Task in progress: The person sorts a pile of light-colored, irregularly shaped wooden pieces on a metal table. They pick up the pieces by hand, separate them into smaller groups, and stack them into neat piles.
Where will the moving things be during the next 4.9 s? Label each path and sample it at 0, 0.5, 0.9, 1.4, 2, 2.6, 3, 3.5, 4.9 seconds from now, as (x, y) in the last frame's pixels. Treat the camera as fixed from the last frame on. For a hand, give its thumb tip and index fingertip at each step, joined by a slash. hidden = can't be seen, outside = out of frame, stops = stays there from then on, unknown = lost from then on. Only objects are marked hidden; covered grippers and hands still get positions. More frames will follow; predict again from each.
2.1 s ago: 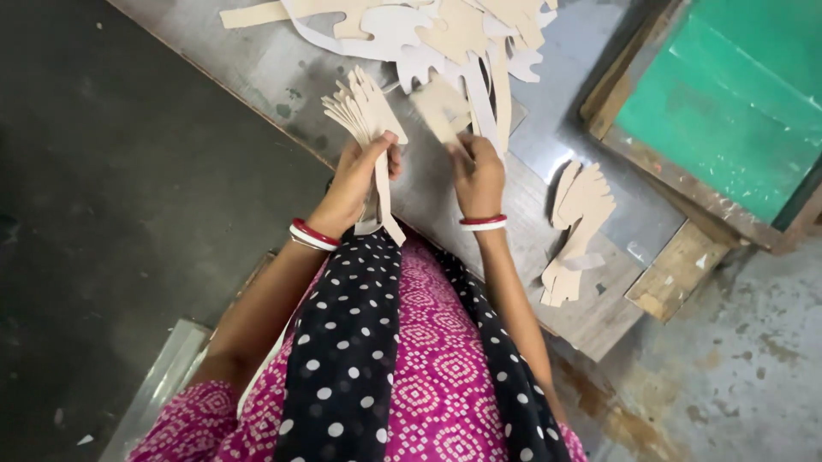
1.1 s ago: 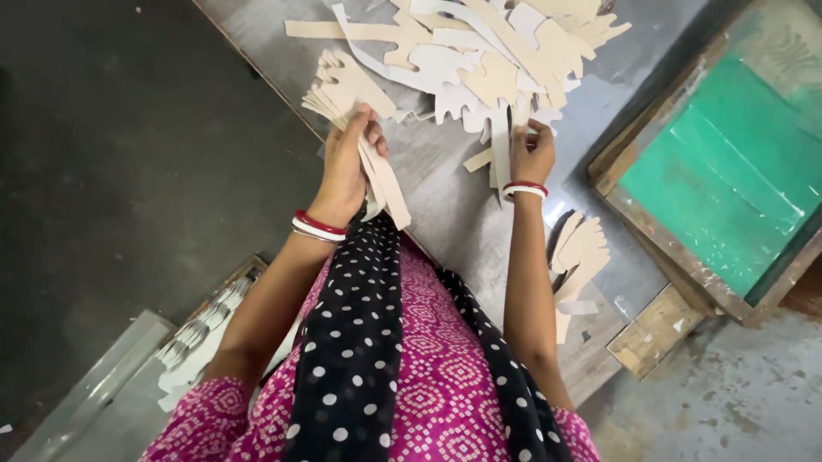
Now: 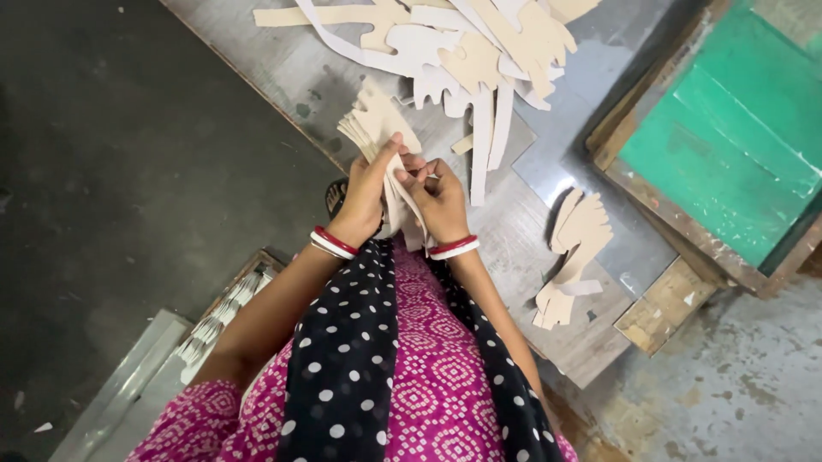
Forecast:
fanned bundle of beige cutouts: (383, 139) (338, 116) (348, 124) (356, 131) (379, 131) (379, 120) (572, 171) (597, 226) (593, 230)
neat stack of beige cutouts: (578, 244) (578, 244) (578, 244) (578, 244) (578, 244) (578, 244) (578, 244) (586, 273) (594, 280)
white-backed long-tailed cutout: (482, 122) (473, 110) (476, 118) (470, 147) (381, 124) hidden hidden hidden hidden
beige long-tailed cutout: hidden hidden hidden (474, 115) (474, 115) (623, 204) (593, 241) (590, 266) hidden
left hand: (392, 137)/(403, 149) (350, 104)/(355, 114) (365, 125)/(369, 132) (370, 130)/(374, 138) (394, 137)/(405, 141) (377, 116)/(384, 139) (571, 218)/(558, 209) (590, 225)/(599, 220) (585, 239)/(595, 226)
right hand: (403, 176)/(418, 183) (475, 131)/(493, 108) (494, 138)/(514, 119) (481, 187)/(493, 181) (394, 195)/(393, 181) (605, 239)/(621, 234) (586, 259)/(597, 265) (554, 289)/(579, 288) (549, 280)/(567, 287)

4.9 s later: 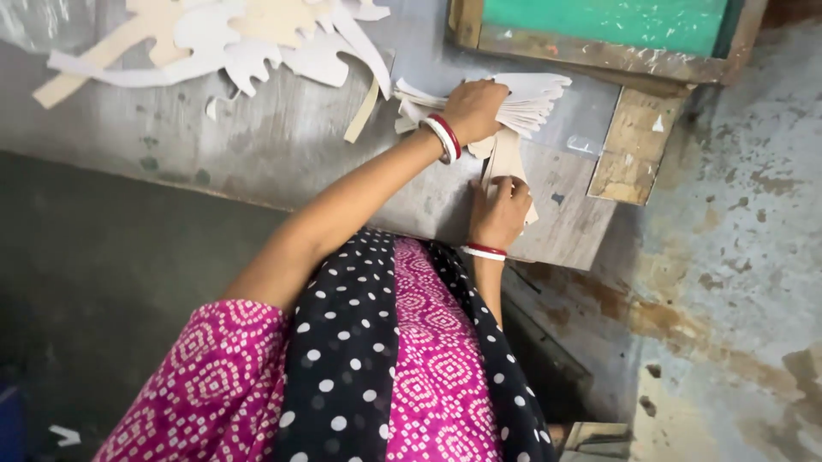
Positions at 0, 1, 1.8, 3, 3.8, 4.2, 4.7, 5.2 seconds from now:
fanned bundle of beige cutouts: (503, 103) (496, 97) (148, 130) (224, 105) (338, 96) (408, 60) (497, 90) (367, 33)
neat stack of beige cutouts: (505, 164) (499, 152) (470, 115) (411, 119) stops
white-backed long-tailed cutout: (363, 45) (363, 45) (363, 45) (258, 75) (364, 111) (501, 102) (499, 135) hidden
left hand: (499, 118)/(503, 98) (491, 113)/(498, 94) (137, 118)/(174, 129) (239, 118)/(269, 100) (361, 133)/(358, 110) (457, 119)/(447, 85) (480, 111)/(486, 99) (379, 78)/(383, 72)
right hand: (476, 184)/(497, 182) (490, 168)/(511, 153) (415, 92)/(423, 77) (329, 157)/(296, 122) (379, 186)/(364, 158) (509, 140)/(494, 153) (494, 150)/(513, 146) (490, 125)/(499, 102)

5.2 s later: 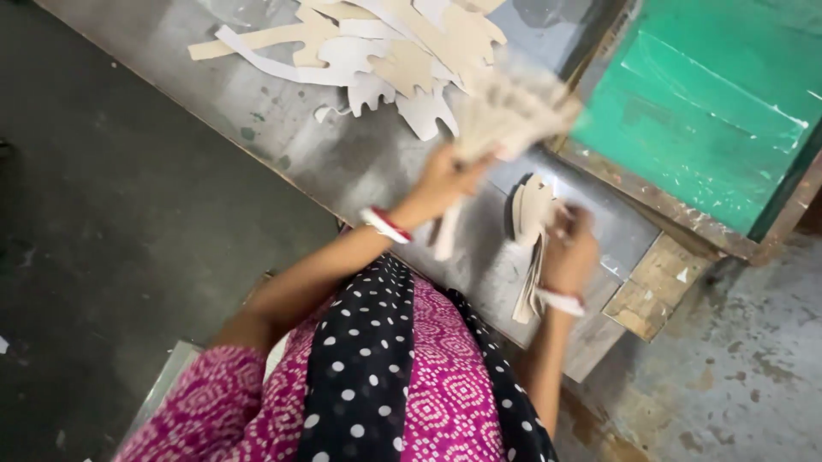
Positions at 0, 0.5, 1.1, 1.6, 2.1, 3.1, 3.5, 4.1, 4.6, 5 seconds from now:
fanned bundle of beige cutouts: (498, 122) (348, 130) (279, 104) (225, 126) (231, 127) (238, 137) (251, 134) (258, 133) stops
loose heap of beige and white cutouts: (405, 49) (405, 49) (405, 49) (401, 39) (414, 54) (419, 59) (418, 51) stops
white-backed long-tailed cutout: (426, 112) (413, 118) (279, 93) hidden hidden hidden hidden hidden hidden hidden
beige long-tailed cutout: hidden hidden hidden hidden hidden (374, 59) (374, 59) (376, 91) (381, 102) (355, 112)
left hand: (494, 157)/(494, 153) (366, 137)/(374, 139) (287, 99)/(305, 117) (233, 124)/(249, 132) (241, 125)/(258, 134) (250, 136)/(263, 143) (264, 132)/(277, 140) (273, 132)/(286, 142) stops
right hand: (554, 223)/(568, 208) (417, 153)/(420, 147) (364, 158)/(366, 152) (372, 49)/(390, 7) (409, 53)/(403, 23) (525, 114)/(485, 94) (422, 142)/(441, 125) (418, 172)/(425, 162) (418, 166)/(421, 158) (376, 150)/(390, 130)

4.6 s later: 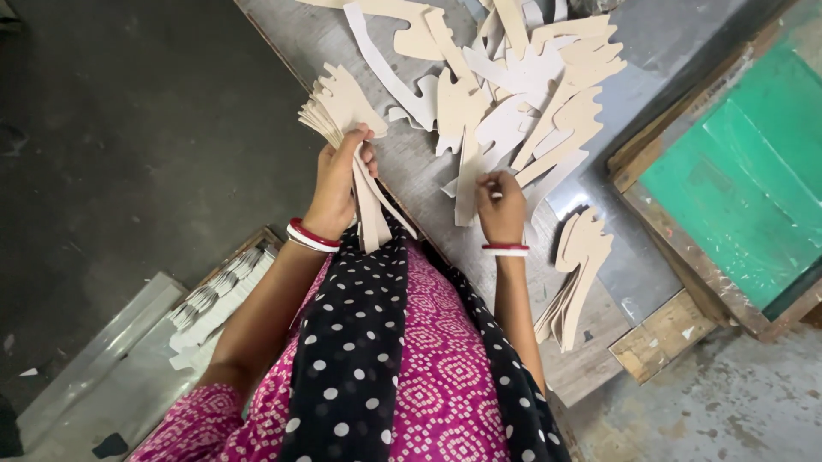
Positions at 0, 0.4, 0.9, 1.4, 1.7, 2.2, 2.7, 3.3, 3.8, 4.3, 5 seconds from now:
fanned bundle of beige cutouts: (344, 124) (347, 121) (344, 122) (357, 124) (393, 127) (369, 112) (392, 116) (378, 88) (339, 92) (435, 123) (419, 130)
white-backed long-tailed cutout: (503, 127) (503, 127) (506, 127) (557, 132) (509, 115) (376, 110) hidden hidden hidden hidden hidden
white-backed long-tailed cutout: hidden hidden (562, 182) (562, 182) (562, 182) (562, 182) (625, 170) (386, 77) hidden hidden hidden
beige long-tailed cutout: (577, 121) (577, 121) (577, 121) (577, 121) (577, 121) (577, 121) (590, 132) (596, 137) (601, 136) (579, 136) (642, 220)
beige long-tailed cutout: (460, 113) (434, 118) (435, 136) stops
left hand: (362, 129)/(371, 140) (364, 129)/(372, 140) (362, 129)/(369, 138) (375, 131)/(378, 142) (408, 137)/(420, 149) (388, 111)/(396, 122) (419, 132)/(421, 125) (394, 87)/(397, 95) (346, 92)/(346, 115) (450, 143)/(444, 151) (437, 143)/(429, 156)
right hand: (479, 186)/(483, 179) (447, 162)/(464, 146) (468, 154)/(484, 153) (539, 143)/(549, 139) (499, 152)/(500, 129) (404, 221)/(408, 190) (606, 194)/(622, 187) (461, 208)/(451, 190) (583, 176)/(595, 163) (558, 175)/(564, 163) (637, 266)/(647, 268)

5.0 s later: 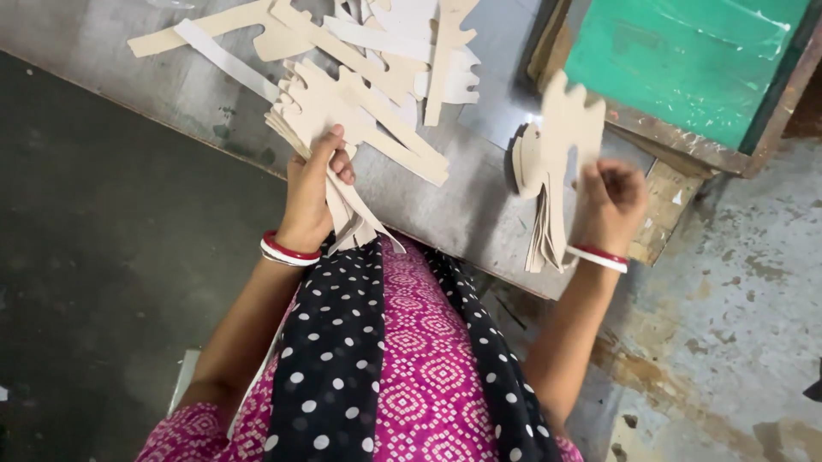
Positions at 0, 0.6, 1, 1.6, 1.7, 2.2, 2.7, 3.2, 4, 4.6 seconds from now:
fanned bundle of beige cutouts: (315, 128) (334, 136) (346, 133) (229, 119) (233, 120) (273, 113) (277, 111) (250, 123) (264, 129) (308, 121)
beige long-tailed cutout: (572, 126) (548, 170) hidden hidden hidden hidden hidden hidden hidden hidden
beige long-tailed cutout: (450, 26) (460, 4) (337, 147) (183, 114) hidden hidden hidden hidden hidden hidden
white-backed long-tailed cutout: (411, 38) (411, 38) (411, 38) (398, 49) (407, 59) (469, 132) (536, 162) hidden hidden hidden
beige long-tailed cutout: (349, 94) (349, 94) (349, 94) (349, 94) (349, 94) (354, 91) (359, 87) (365, 83) (430, 84) (453, 90)
left hand: (337, 133)/(338, 149) (350, 147)/(358, 143) (345, 121)/(374, 117) (246, 117)/(258, 104) (242, 120)/(266, 116) (284, 110)/(295, 129) (293, 102)/(307, 124) (259, 122)/(276, 139) (279, 128)/(291, 139) (321, 123)/(327, 134)
right hand: (590, 170)/(601, 170) (468, 36)/(471, 9) (385, 172)/(370, 145) (403, 56)/(405, 36) (407, 63)/(410, 57) (478, 167)/(482, 154) (554, 213)/(564, 196) (389, 121)/(397, 97) (464, 117)/(473, 116) (471, 107)/(469, 103)

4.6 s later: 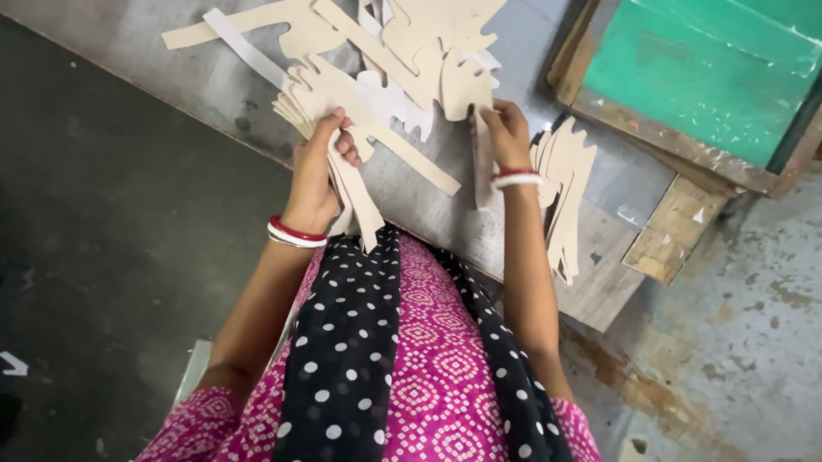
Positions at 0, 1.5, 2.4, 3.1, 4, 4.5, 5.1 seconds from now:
fanned bundle of beige cutouts: (326, 113) (336, 123) (242, 108) (221, 114) (255, 93) (285, 101) (293, 138)
beige long-tailed cutout: (467, 90) (583, 153) hidden hidden hidden hidden hidden
white-backed long-tailed cutout: hidden (470, 88) (224, 93) (210, 95) hidden hidden hidden
beige long-tailed cutout: (372, 128) (372, 128) (372, 128) (455, 93) (521, 134) (565, 155) hidden
white-backed long-tailed cutout: hidden hidden hidden hidden (435, 86) (435, 86) (286, 93)
left hand: (338, 114)/(344, 126) (358, 131)/(358, 132) (253, 106)/(266, 113) (239, 98)/(244, 110) (273, 91)/(275, 103) (294, 99)/(302, 116) (293, 125)/(315, 120)
right hand: (485, 108)/(483, 104) (541, 167)/(552, 150) (331, 199)/(323, 186) (477, 125)/(486, 122) (531, 157)/(519, 166) (496, 146)/(504, 129) (321, 149)/(304, 119)

